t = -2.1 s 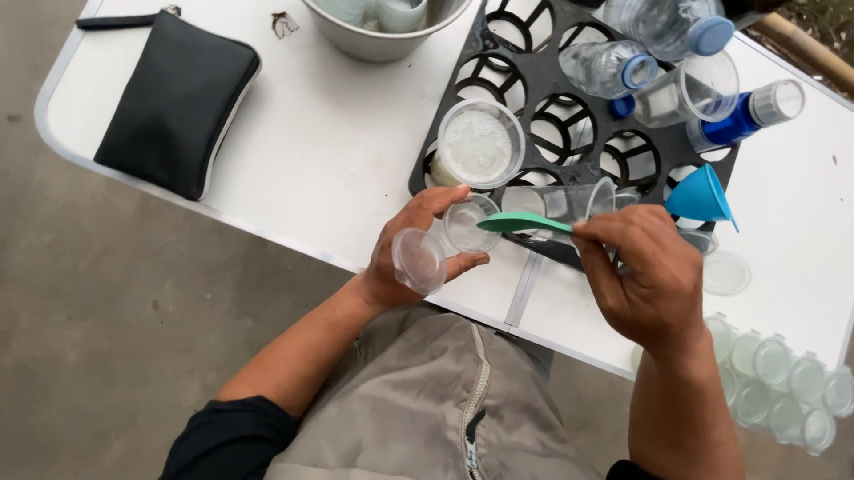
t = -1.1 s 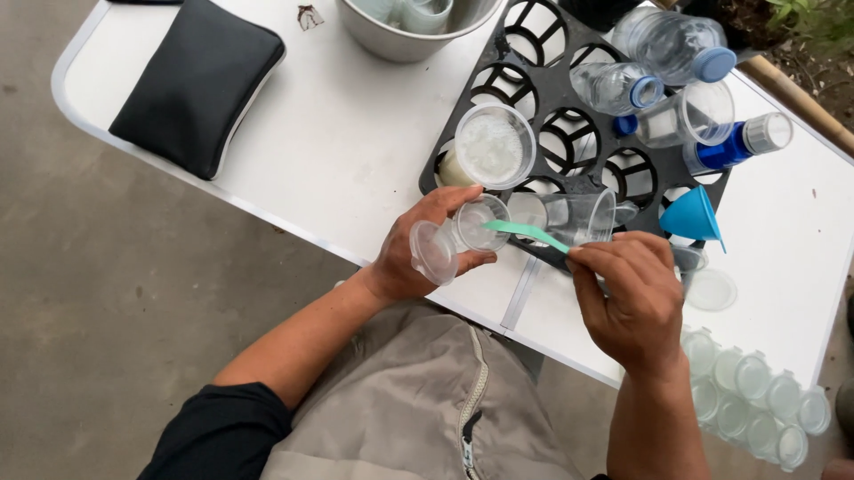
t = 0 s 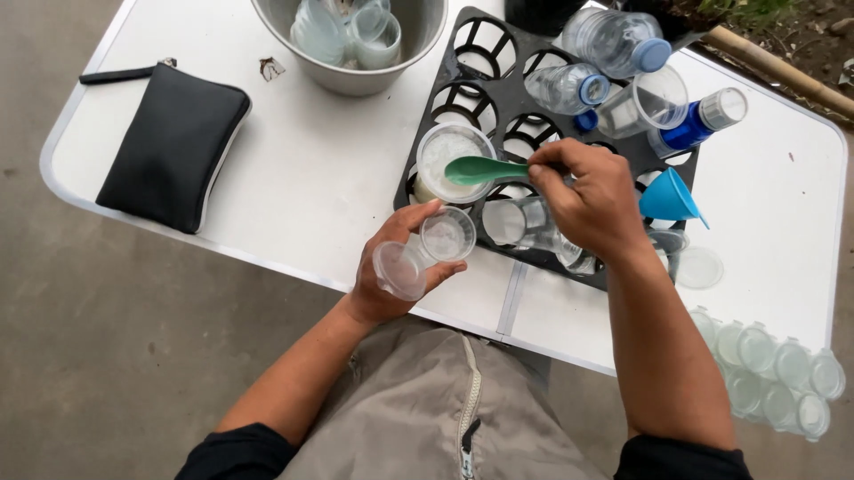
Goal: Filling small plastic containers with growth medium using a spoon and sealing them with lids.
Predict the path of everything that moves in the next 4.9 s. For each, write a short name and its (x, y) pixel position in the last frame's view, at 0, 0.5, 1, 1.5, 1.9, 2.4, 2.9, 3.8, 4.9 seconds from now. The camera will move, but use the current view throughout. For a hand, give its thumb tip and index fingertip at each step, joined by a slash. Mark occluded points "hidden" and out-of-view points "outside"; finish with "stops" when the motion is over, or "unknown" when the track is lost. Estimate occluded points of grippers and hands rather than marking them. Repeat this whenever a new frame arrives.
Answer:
green plastic spoon: (486, 171) (473, 171) (485, 181) (496, 213) (500, 227) (506, 243) (500, 243) (480, 170) (500, 202)
right hand: (535, 161)/(529, 162) (520, 161)/(512, 163) (537, 171)/(528, 174) (551, 199)/(539, 201) (545, 236)/(543, 240) (555, 263)/(552, 265) (548, 264)/(550, 272) (531, 163)/(523, 162) (552, 189)/(544, 191)

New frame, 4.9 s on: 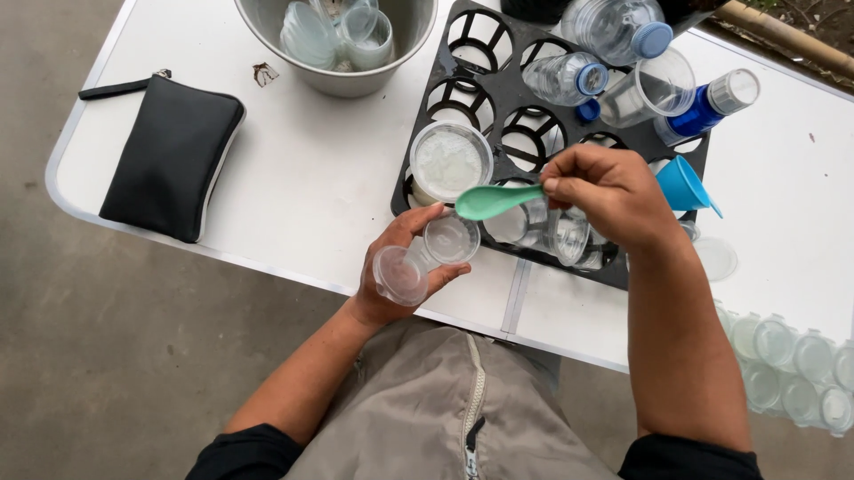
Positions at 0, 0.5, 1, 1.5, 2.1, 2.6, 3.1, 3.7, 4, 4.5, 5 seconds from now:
green plastic spoon: (498, 200) (496, 227) (492, 237) (497, 246) (503, 244) (504, 240) (503, 228) (470, 167) (465, 173) (488, 186) (496, 226)
right hand: (550, 185)/(543, 187) (550, 216)/(544, 214) (538, 256)/(541, 256) (538, 271)/(537, 272) (544, 273)/(547, 274) (547, 268)/(546, 271) (553, 246)/(550, 246) (514, 154)/(509, 155) (509, 155)/(503, 160) (538, 172)/(533, 173) (551, 220)/(545, 223)

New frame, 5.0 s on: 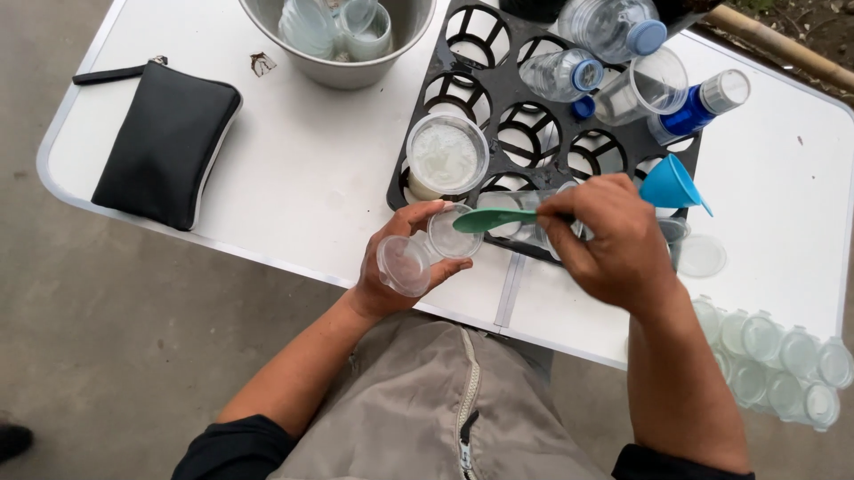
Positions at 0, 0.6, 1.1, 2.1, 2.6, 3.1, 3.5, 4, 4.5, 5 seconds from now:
green plastic spoon: (494, 219) (529, 270) (548, 296) (587, 248) (589, 256) stops
small clear container with hinged lid: (440, 240) (471, 267) (492, 284) (496, 287) (501, 296) (505, 298) (506, 299) (514, 301) stops
left hand: (467, 263)/(440, 202) (491, 290)/(474, 232) (509, 307)/(500, 249) (511, 317)/(507, 255) (514, 327)/(516, 266) (501, 330)/(504, 257) (479, 291)/(495, 277) (505, 291)/(508, 280) (508, 293)/(512, 283) (512, 287)/(514, 290)
right hand: (548, 213)/(542, 215) (573, 300)/(575, 302) (588, 328)/(592, 333) (608, 271)/(605, 273) (556, 311)/(555, 295) (539, 303)/(536, 293) (536, 303)/(532, 294) (534, 304)/(531, 294) (539, 299)/(530, 297) (534, 302)/(532, 302)

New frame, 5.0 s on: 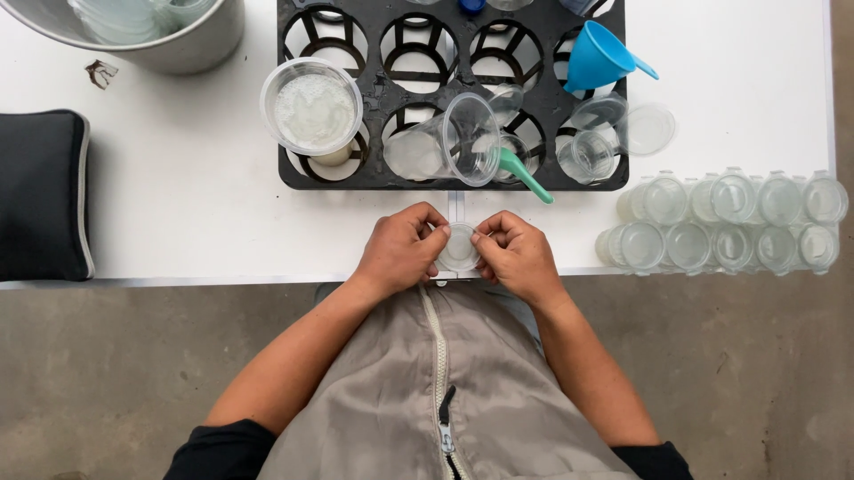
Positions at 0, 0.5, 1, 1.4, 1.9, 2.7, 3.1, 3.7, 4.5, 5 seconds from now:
small clear container with hinged lid: (459, 247) (459, 248) (458, 244) (456, 244) (453, 244) (533, 259) (700, 212) (682, 196) stops
left hand: (442, 232)/(448, 234) (444, 233)/(448, 236) (447, 251)/(452, 223) (445, 252)/(450, 223) (448, 254)/(449, 223) (483, 261)/(493, 228) (467, 258)/(474, 226) (460, 256)/(467, 226) stops
right hand: (477, 239)/(477, 239) (481, 248)/(477, 239) (477, 251)/(477, 230) (472, 254)/(475, 226) (477, 245)/(472, 228) (559, 265)/(564, 250) (722, 232)/(726, 226) (702, 215)/(703, 211) (537, 172)/(539, 156) (564, 192)/(558, 178)

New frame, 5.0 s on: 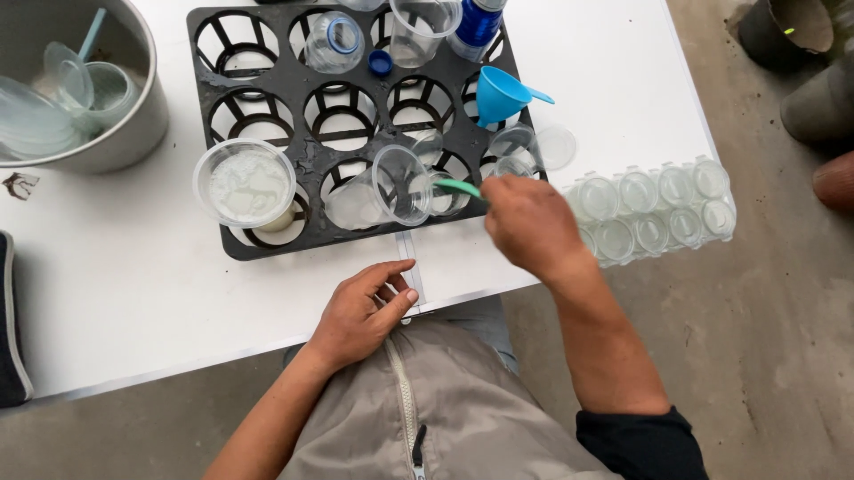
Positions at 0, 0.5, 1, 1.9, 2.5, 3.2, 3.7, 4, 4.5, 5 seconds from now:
green plastic spoon: (460, 188) (425, 75) (412, 74) (320, 125) (312, 141) (275, 170) (277, 177) (289, 168) (289, 197) (282, 216)
small clear container with hinged lid: (440, 184) (440, 184) (440, 184) (391, 272) (249, 262) (231, 253) stops
left hand: (411, 293)/(412, 263) (406, 296)/(408, 267) (405, 296)/(407, 268) (418, 311)/(379, 243) (297, 285)/(216, 252) (276, 272)/(211, 255) (277, 272)/(212, 255) (278, 272)/(212, 255) (285, 269)/(218, 249) (278, 271)/(213, 255)
right hand: (496, 213)/(488, 201) (461, 114)/(439, 121) (449, 137)/(417, 113) (379, 207)/(334, 188) (357, 136)/(339, 122) (293, 140)/(278, 143) (295, 144)/(285, 153) (307, 141)/(300, 146) (304, 162)/(295, 168) (297, 177)/(280, 186)

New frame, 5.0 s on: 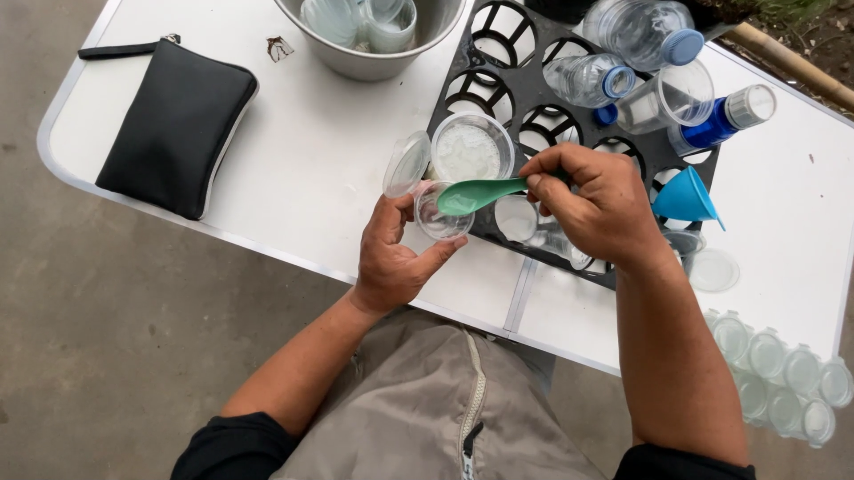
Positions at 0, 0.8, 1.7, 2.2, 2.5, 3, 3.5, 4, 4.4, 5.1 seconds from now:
green plastic spoon: (479, 193) (477, 194) (490, 156) (483, 160) (494, 160) (497, 190) (489, 204) (504, 214) (502, 207) (497, 154)
small clear container with hinged lid: (435, 201) (434, 202) (431, 200) (430, 200) (431, 200) (436, 202) (442, 211) stops
left hand: (463, 240)/(424, 196) (464, 240)/(425, 198) (459, 241)/(421, 198) (463, 240)/(422, 197) (465, 241)/(425, 196) (465, 241)/(427, 197) (469, 251)/(433, 208) stops
right hand: (540, 177)/(522, 175) (532, 186)/(518, 186) (543, 150)/(532, 146) (535, 152)/(524, 154) (546, 153)/(536, 154) (553, 177)/(541, 174) (545, 194)/(537, 191) (561, 217)/(551, 214) (561, 211)/(549, 209) (549, 144)/(537, 145)

